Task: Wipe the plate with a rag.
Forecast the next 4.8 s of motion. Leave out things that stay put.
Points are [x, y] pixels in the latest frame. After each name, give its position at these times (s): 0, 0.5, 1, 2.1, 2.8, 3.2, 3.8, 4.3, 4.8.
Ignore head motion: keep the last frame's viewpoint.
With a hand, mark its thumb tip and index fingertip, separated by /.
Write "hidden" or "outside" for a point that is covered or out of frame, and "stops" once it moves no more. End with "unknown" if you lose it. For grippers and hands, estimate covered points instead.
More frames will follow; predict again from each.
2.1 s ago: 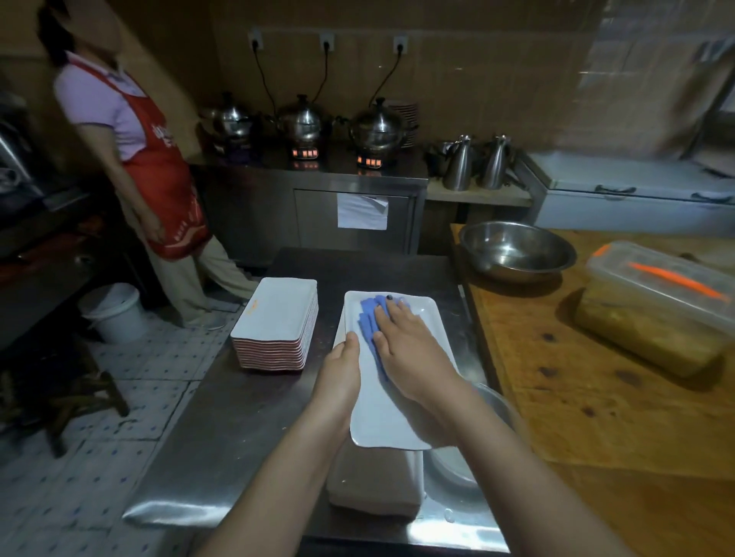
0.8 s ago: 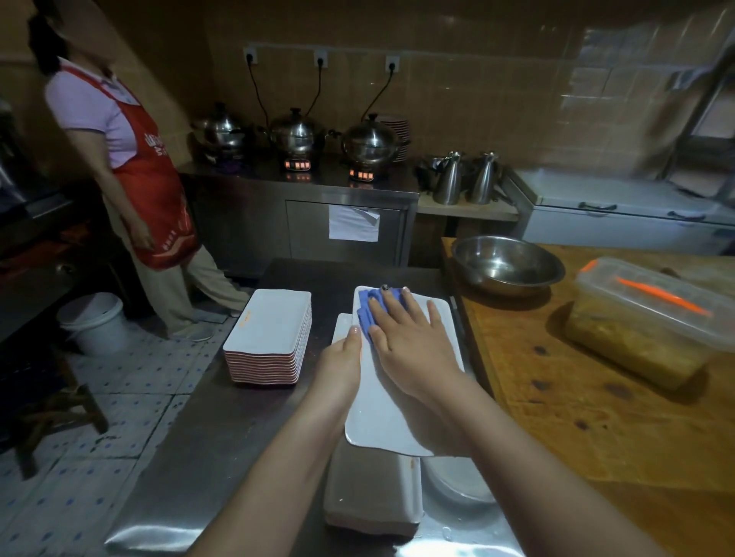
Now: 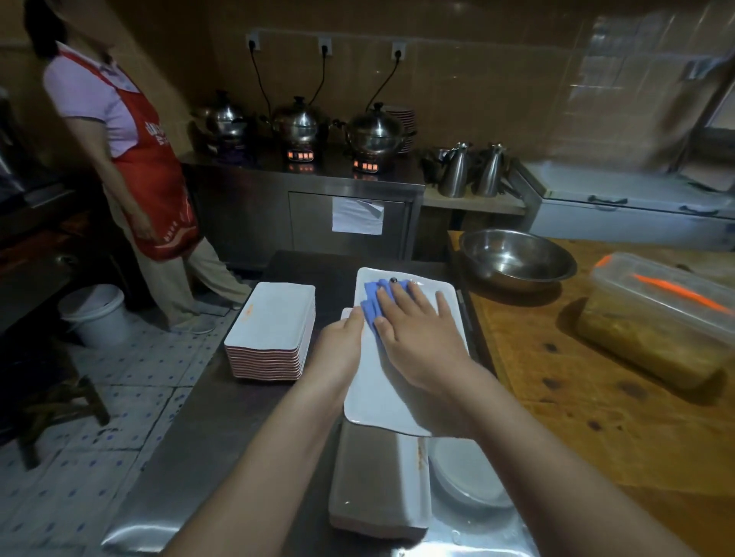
blue rag: [378, 302] [381, 337] [409, 354] [411, 351] [391, 368] [381, 327] [421, 325] [396, 311] [396, 332]
white rectangular plate: [405, 353] [384, 339] [387, 351] [392, 353] [386, 367] [412, 367] [402, 378] [410, 380] [403, 362]
left hand: [352, 301]/[369, 323] [334, 289]/[351, 317] [340, 305]/[362, 328] [347, 310]/[371, 329] [341, 319]/[360, 342] [352, 319]/[370, 334] [352, 331]/[375, 356] [358, 326]/[377, 350] [350, 316]/[373, 339]
right hand: [380, 310]/[379, 279] [378, 354]/[387, 313] [406, 368]/[414, 329] [410, 366]/[419, 326] [386, 388]/[394, 344] [374, 340]/[381, 305] [422, 330]/[428, 303] [398, 321]/[400, 293] [396, 341]/[405, 310]

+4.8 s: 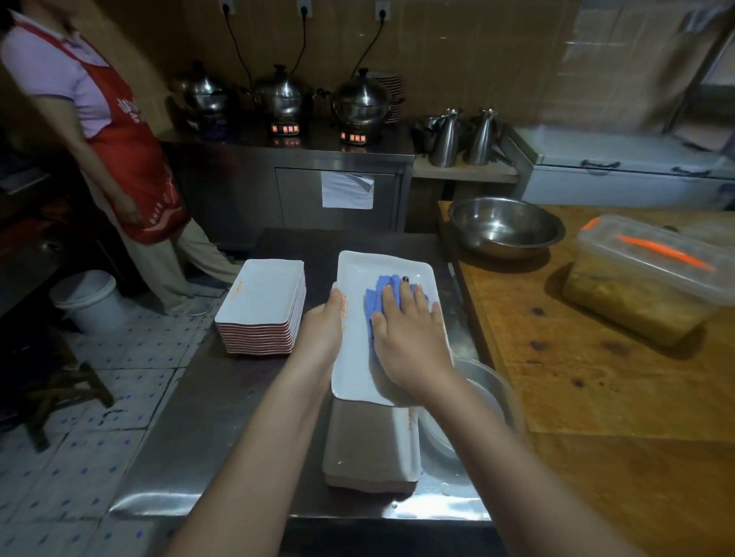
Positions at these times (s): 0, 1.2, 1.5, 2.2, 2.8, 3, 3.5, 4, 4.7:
blue rag: [380, 300] [376, 266] [371, 278] [408, 343] [405, 386] [402, 386] [397, 385] [390, 370] [364, 314]
white rectangular plate: [387, 328] [399, 337] [393, 341] [362, 367] [359, 417] [359, 419] [371, 418] [379, 431] [379, 431]
left hand: [333, 285]/[357, 307] [345, 285]/[364, 312] [339, 288]/[357, 312] [316, 321]/[336, 342] [331, 384]/[334, 405] [333, 385]/[337, 404] [340, 390]/[341, 401] [336, 372]/[332, 373] [338, 313]/[328, 315]
right hand: [379, 308]/[389, 278] [374, 279]/[375, 250] [370, 280]/[368, 253] [401, 342]/[440, 318] [403, 372]/[405, 369] [398, 373]/[404, 375] [395, 370]/[397, 367] [389, 354]/[389, 353] [365, 305]/[367, 306]

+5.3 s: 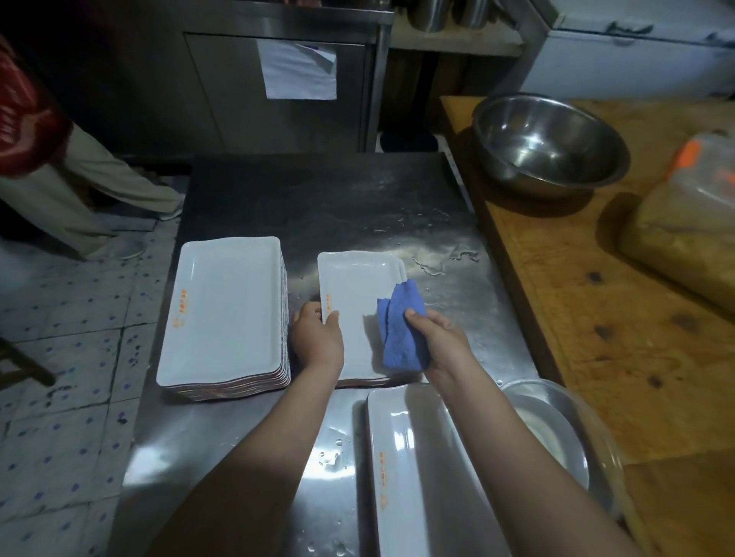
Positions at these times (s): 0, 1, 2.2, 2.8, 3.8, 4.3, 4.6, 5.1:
blue rag: [401, 327] [429, 356] [403, 476] [395, 382] [404, 398] [412, 375] [337, 456] [380, 470]
white rectangular plate: [365, 312] [432, 351] outside outside outside outside [423, 520] [354, 506]
left hand: [330, 311]/[326, 312] [379, 323]/[379, 320] [309, 507]/[379, 533] [259, 486]/[330, 523] [304, 487]/[366, 529] [310, 488]/[374, 523] [289, 463]/[333, 458] [222, 440]/[290, 467]
right hand: [404, 312]/[406, 313] [419, 324]/[446, 326] [415, 483]/[402, 397] [403, 407]/[415, 322] [419, 417]/[416, 347] [426, 394]/[447, 323] [346, 487]/[353, 387] [394, 497]/[390, 401]

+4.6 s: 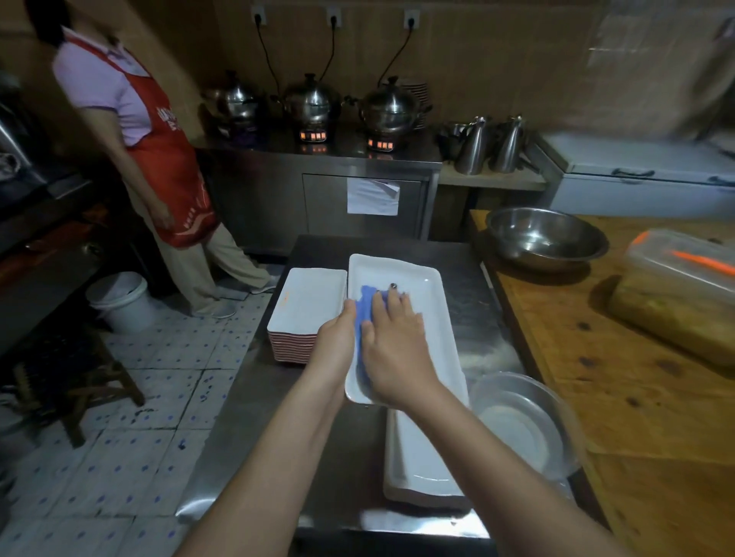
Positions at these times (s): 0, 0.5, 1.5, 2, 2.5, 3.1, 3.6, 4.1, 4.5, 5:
blue rag: [367, 312] [387, 331] [401, 325] [389, 355] [404, 313] [429, 323] [439, 337] [477, 375] [466, 383] [446, 380]
white rectangular plate: [402, 331] [374, 316] [389, 339] [380, 333] [397, 338] [411, 358] [406, 357] [420, 417] [428, 424] [429, 431]
left hand: [348, 296]/[366, 309] [325, 285]/[348, 304] [339, 307]/[359, 316] [336, 303]/[357, 320] [346, 304]/[369, 323] [362, 320]/[383, 338] [362, 320]/[383, 338] [396, 386]/[406, 397] [396, 393]/[400, 414] [395, 397]/[394, 407]
right hand: [370, 317]/[378, 288] [392, 336]/[396, 302] [404, 327]/[409, 299] [393, 361]/[397, 322] [408, 317]/[412, 291] [424, 326]/[434, 301] [430, 338]/[452, 316] [467, 359]/[490, 347] [462, 369]/[464, 364] [444, 367]/[447, 361]

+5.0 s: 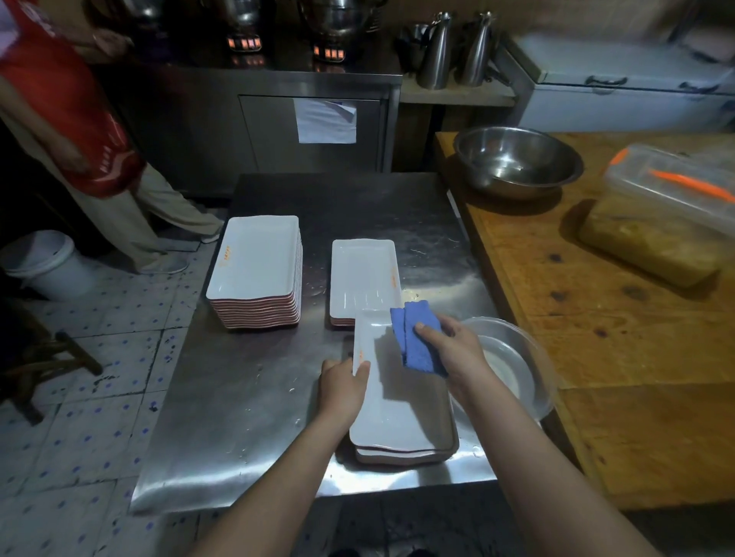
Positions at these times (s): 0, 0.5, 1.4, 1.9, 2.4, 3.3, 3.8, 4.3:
blue rag: [417, 336] [402, 323] [379, 282] [394, 271] [386, 251] [355, 305] [376, 261] [373, 255]
white rectangular plate: [401, 382] [403, 400] stops
white rectangular plate: [364, 277] [364, 277] [365, 274] [360, 261] [367, 247] [361, 300] [383, 314] [391, 321]
left hand: [362, 358]/[363, 366] [357, 344]/[347, 338] [336, 281]/[331, 281] [326, 262]/[327, 263] [332, 248]/[328, 249] [316, 275]/[341, 291] [326, 280]/[357, 304] [339, 292]/[362, 307]
right hand: [414, 324]/[417, 314] [397, 312]/[406, 299] [379, 278]/[381, 264] [396, 265]/[400, 254] [382, 240]/[393, 218] [360, 306]/[355, 266] [378, 271]/[386, 238] [372, 264]/[376, 233]

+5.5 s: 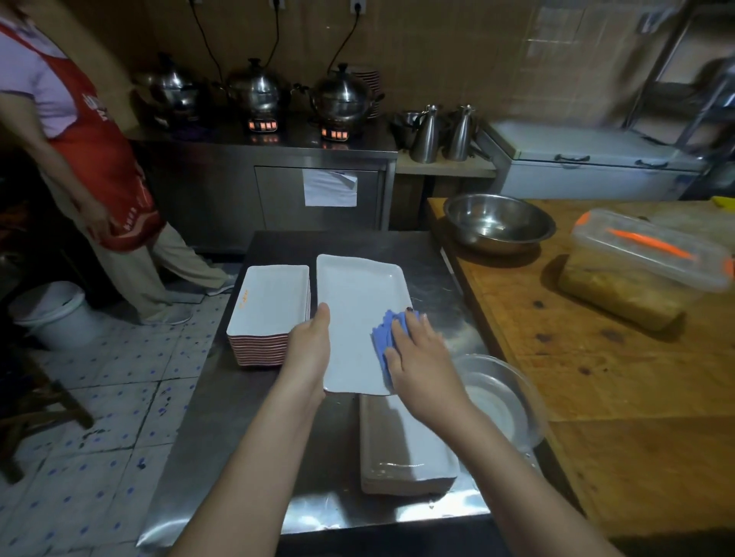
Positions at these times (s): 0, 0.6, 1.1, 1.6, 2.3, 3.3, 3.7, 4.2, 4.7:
blue rag: [389, 339] [376, 346] [356, 300] [344, 327] [343, 351] [387, 326] [391, 326] [404, 347] [436, 360]
white rectangular plate: [365, 325] [358, 331] [391, 351] [377, 327] [368, 341] [374, 356] [379, 357] [375, 360] [393, 391]
left hand: [324, 299]/[344, 318] [312, 305]/[334, 325] [339, 320]/[365, 337] [326, 305]/[348, 321] [317, 317]/[339, 334] [321, 322]/[346, 344] [331, 327]/[354, 347] [329, 335]/[355, 350] [345, 366]/[371, 386]
right hand: [391, 344]/[393, 318] [376, 352]/[382, 317] [355, 296]/[351, 271] [341, 343]/[343, 305] [346, 359]/[346, 328] [392, 330]/[395, 302] [391, 332]/[397, 303] [395, 351]/[417, 313] [428, 354]/[458, 333]

